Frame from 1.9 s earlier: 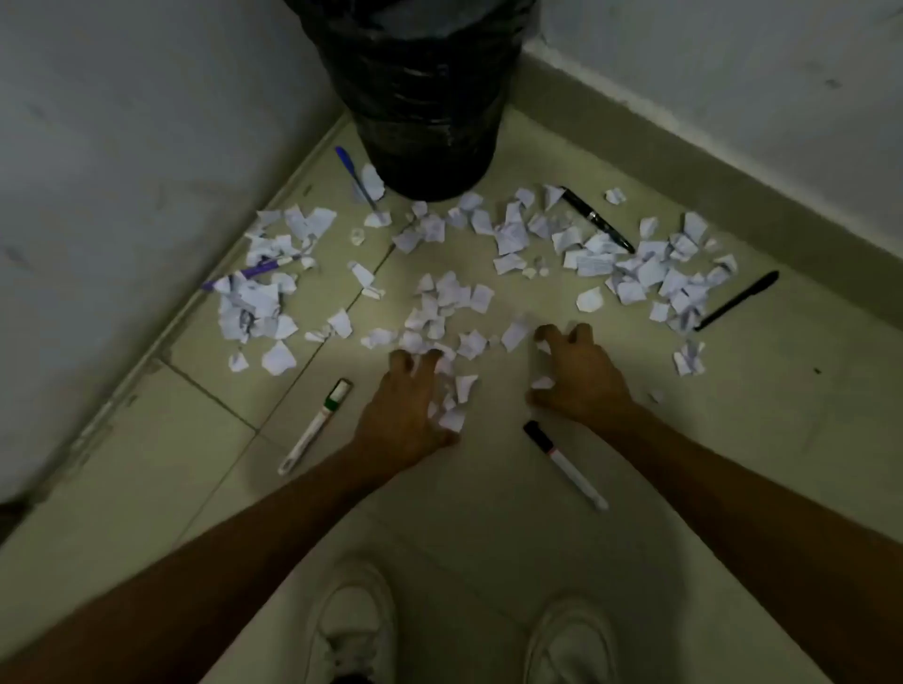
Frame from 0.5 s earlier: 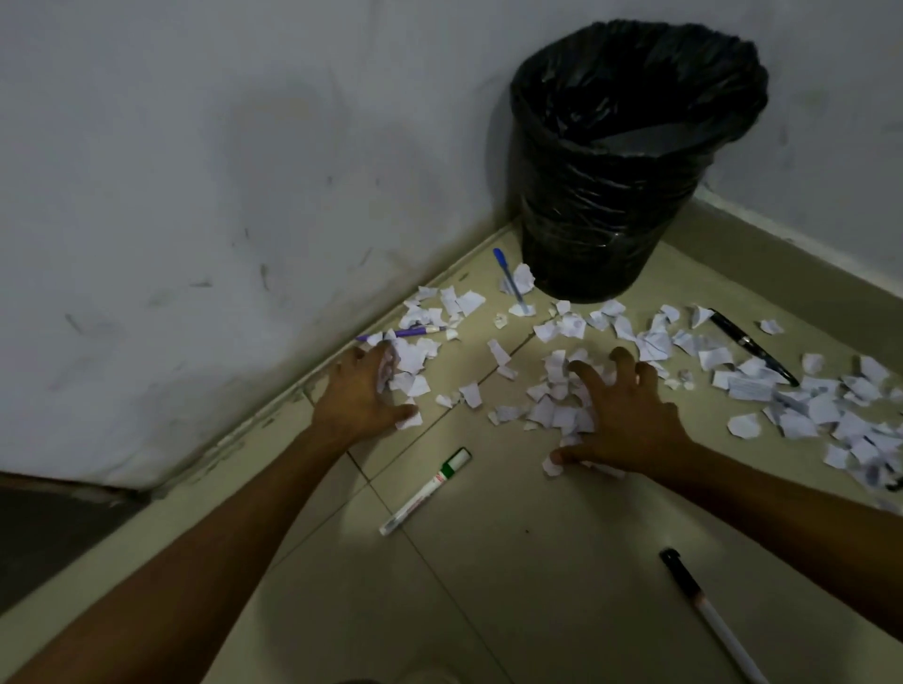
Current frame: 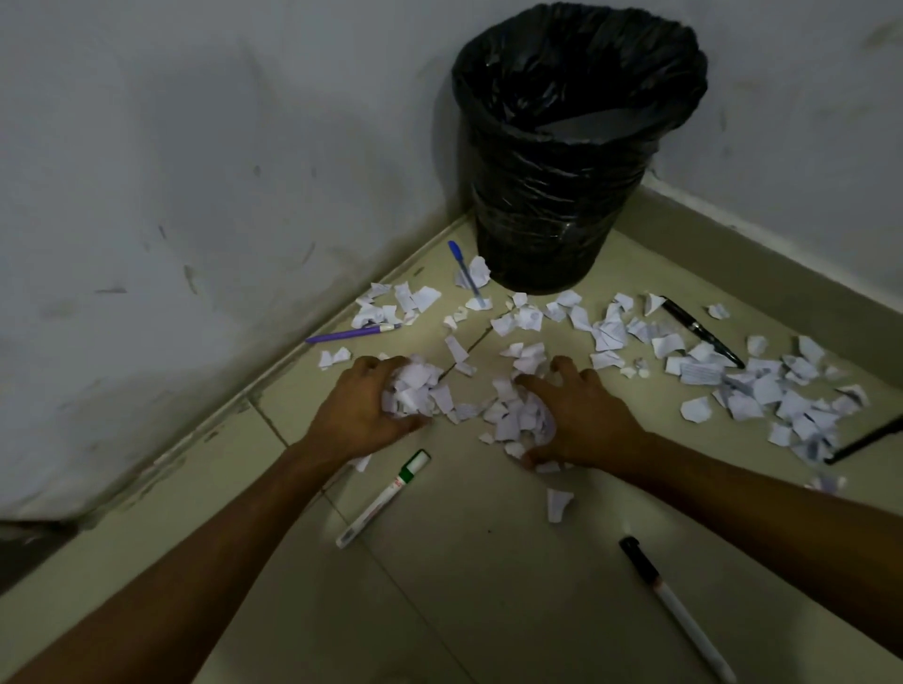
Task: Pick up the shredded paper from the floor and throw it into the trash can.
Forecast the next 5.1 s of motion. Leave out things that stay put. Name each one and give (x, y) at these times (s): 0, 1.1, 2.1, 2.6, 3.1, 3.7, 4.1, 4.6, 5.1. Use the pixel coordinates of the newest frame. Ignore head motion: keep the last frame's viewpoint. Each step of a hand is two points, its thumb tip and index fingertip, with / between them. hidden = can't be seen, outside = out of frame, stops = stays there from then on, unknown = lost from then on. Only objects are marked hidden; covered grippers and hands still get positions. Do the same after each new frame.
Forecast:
bunch of white paper scraps: (468, 399) (592, 30) hidden hidden hidden hidden hidden hidden hidden
bunch of white paper scraps: hidden (491, 401) (491, 401) (480, 414) (466, 406) (496, 384) (510, 392) (523, 390) (525, 379)
left hand: (430, 424)/(416, 364) (566, 32)/(566, 24) (349, 394)/(330, 360) (374, 408)/(362, 378) (420, 414)/(419, 390) (469, 431)/(462, 348) (497, 403)/(476, 330) (517, 413)/(517, 367) (504, 370)/(504, 373)
right hand: (522, 465)/(516, 380) (592, 25)/(604, 3) (555, 426)/(565, 370) (528, 466)/(530, 397) (481, 443)/(487, 395) (519, 345)/(534, 301) (559, 342)/(573, 303) (514, 419)/(518, 375) (546, 373)/(547, 372)

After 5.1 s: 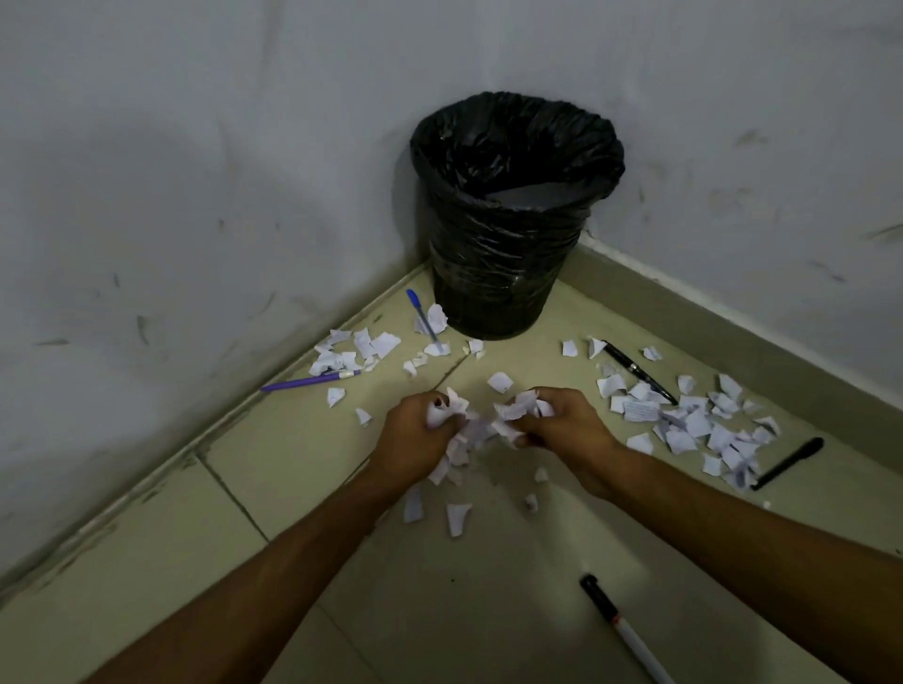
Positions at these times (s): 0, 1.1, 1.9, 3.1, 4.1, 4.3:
purple pen: (309, 381) (309, 381) (314, 382) (250, 439) stops
blue-capped pen: (422, 317) (422, 317) (422, 317) (422, 317) (389, 300) (383, 318)
bunch of white paper scraps: (483, 420) (493, 199) hidden hidden hidden hidden
bunch of white paper scraps: hidden hidden (355, 352) (387, 407) (426, 412) (426, 402)
left hand: (463, 412)/(462, 415) (508, 129)/(498, 141) (290, 409)/(298, 386) (382, 379)/(383, 346) (393, 336)/(380, 320) (416, 352)/(424, 309)
right hand: (502, 413)/(503, 412) (522, 124)/(512, 128) (477, 394)/(469, 381) (488, 388)/(478, 375) (506, 377)/(501, 366) (499, 369)/(493, 337)

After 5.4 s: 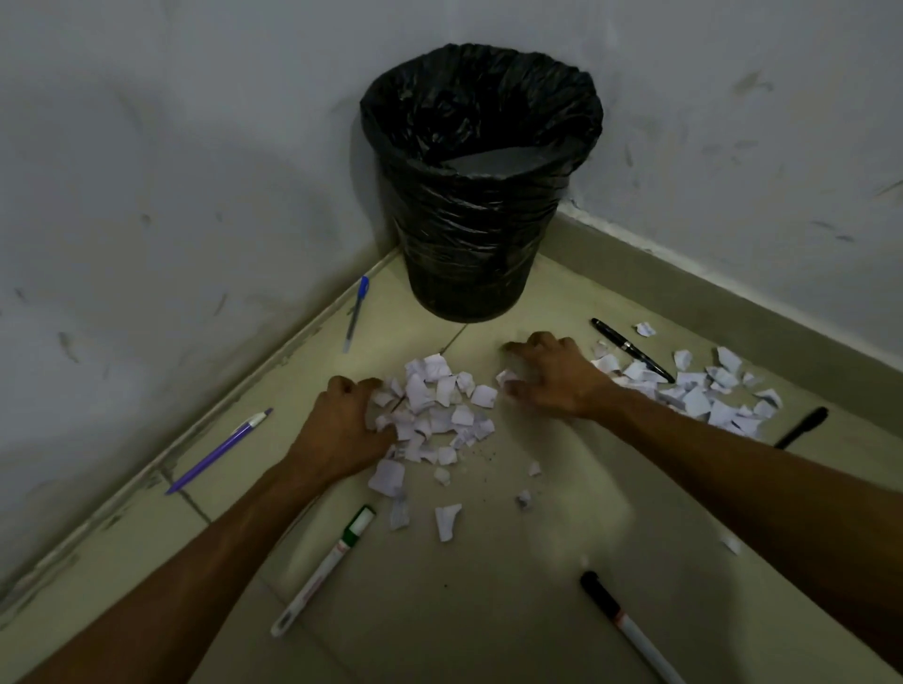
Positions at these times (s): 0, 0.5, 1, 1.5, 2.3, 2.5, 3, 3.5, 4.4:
bunch of white paper scraps: (435, 409) (443, 414) (476, 393) (509, 39) hidden hidden hidden hidden hidden
bunch of white paper scraps: (701, 392) (701, 392) (701, 392) (701, 392) (701, 392) (701, 392) (701, 392) (720, 401) (621, 422)
left hand: (403, 432)/(378, 383) (455, 454)/(444, 404) (441, 407)/(450, 405) (476, 78)/(480, 86) (387, 434)/(365, 389) (393, 498)/(369, 440) (473, 537)/(468, 482) (470, 443)/(482, 397) (477, 419)/(502, 390)
right hand: (503, 383)/(507, 343) (446, 454)/(436, 414) (489, 383)/(489, 377) (501, 53)/(510, 51) (514, 377)/(508, 346) (520, 512)/(518, 448) (487, 517)/(479, 473) (615, 412)/(628, 375) (619, 361)/(617, 337)

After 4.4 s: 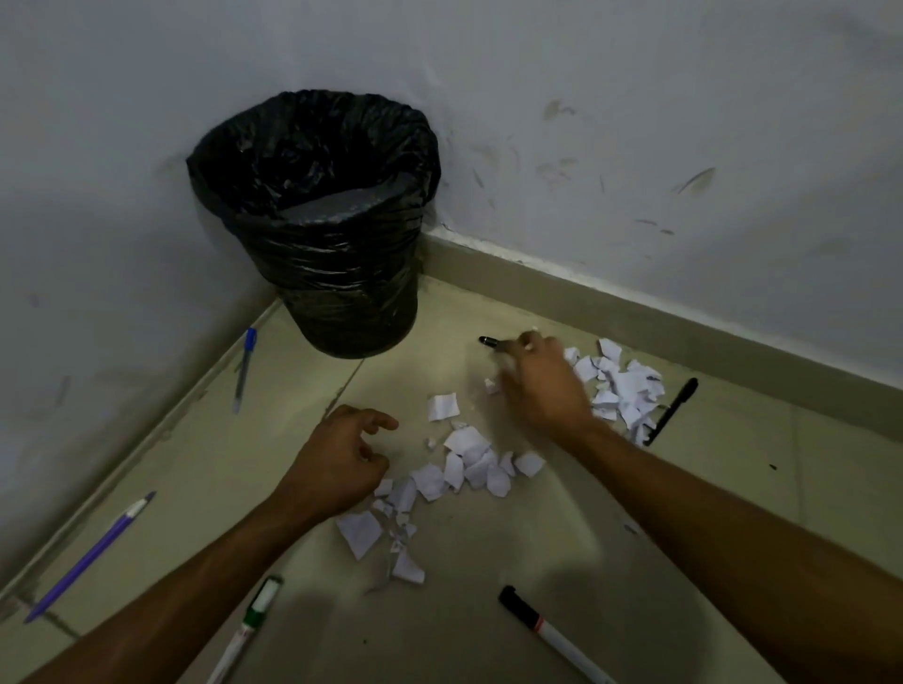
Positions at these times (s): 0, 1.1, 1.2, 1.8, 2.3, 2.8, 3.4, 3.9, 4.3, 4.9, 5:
bunch of white paper scraps: (515, 430) (506, 455) (506, 455) (506, 455) (506, 455) (506, 455) (509, 483) (450, 490) (446, 478) (445, 469) (445, 465)
left hand: (374, 458)/(396, 422) (374, 471)/(401, 439) (375, 474)/(403, 441) (362, 466)/(390, 435) (345, 472)/(376, 441) (338, 475)/(357, 437) (449, 472)/(459, 429) (423, 585)/(399, 455) (450, 521)/(435, 439) (413, 482)/(417, 481) (408, 476)/(419, 472)
right hand: (507, 371)/(504, 347) (626, 435)/(618, 408) (630, 474)/(628, 443) (606, 374)/(612, 344) (537, 356)/(533, 330) (584, 381)/(587, 358) (567, 528)/(566, 440) (498, 544)/(487, 433) (453, 506)/(437, 447) (467, 468)/(472, 458) (464, 463)/(468, 452)

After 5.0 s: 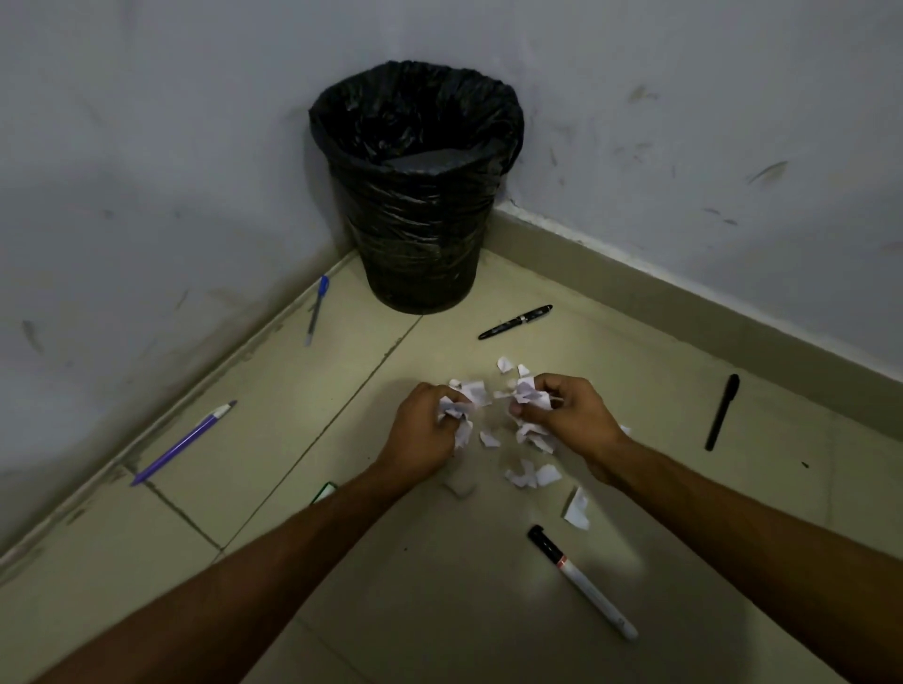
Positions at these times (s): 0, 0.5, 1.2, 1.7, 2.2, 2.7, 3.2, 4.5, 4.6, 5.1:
bunch of white paper scraps: (497, 406) (500, 218) (404, 139) (401, 151) stops
bunch of white paper scraps: hidden (504, 433) (504, 433) (504, 433) (509, 442) (500, 427) (507, 427) (497, 454) (495, 444) (490, 425)
left hand: (462, 411)/(472, 409) (444, 205)/(455, 208) (398, 83)/(410, 108) (400, 111)/(405, 118) (455, 483)/(442, 450) (429, 417)/(439, 369) (438, 407)/(456, 367) (493, 497)/(490, 407) (497, 465)/(491, 418) (476, 416)/(478, 426)
right hand: (513, 408)/(517, 400) (527, 195)/(526, 187) (416, 94)/(407, 96) (520, 163)/(509, 156) (589, 542)/(589, 472) (602, 430)/(615, 392) (595, 389)/(594, 368) (497, 482)/(497, 414) (494, 463)/(491, 424) (503, 422)/(505, 421)

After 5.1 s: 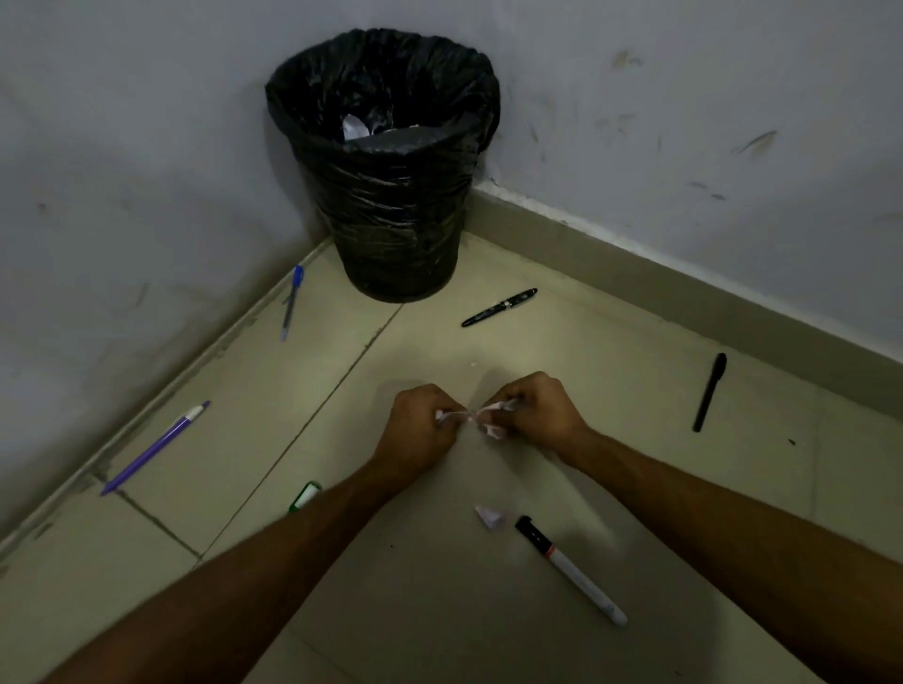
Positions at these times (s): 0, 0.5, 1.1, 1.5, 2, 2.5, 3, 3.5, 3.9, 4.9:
bunch of white paper scraps: (476, 416) (409, 112) (365, 132) stops
left hand: (460, 408)/(463, 418) (375, 91)/(375, 101) (373, 21)/(380, 89) (388, 228)/(395, 241) (401, 396)/(403, 380) (418, 424)/(429, 415) (409, 375)/(416, 368) (380, 389)/(383, 381) (372, 393)/(376, 387) (376, 108)/(370, 105)
right hand: (488, 412)/(491, 411) (449, 133)/(454, 134) (400, 40)/(395, 55) (462, 337)/(456, 329) (487, 518)/(474, 505) (511, 415)/(505, 398) (513, 404)/(506, 409) (425, 494)/(413, 473) (427, 488)/(419, 467) (407, 103)/(405, 103)

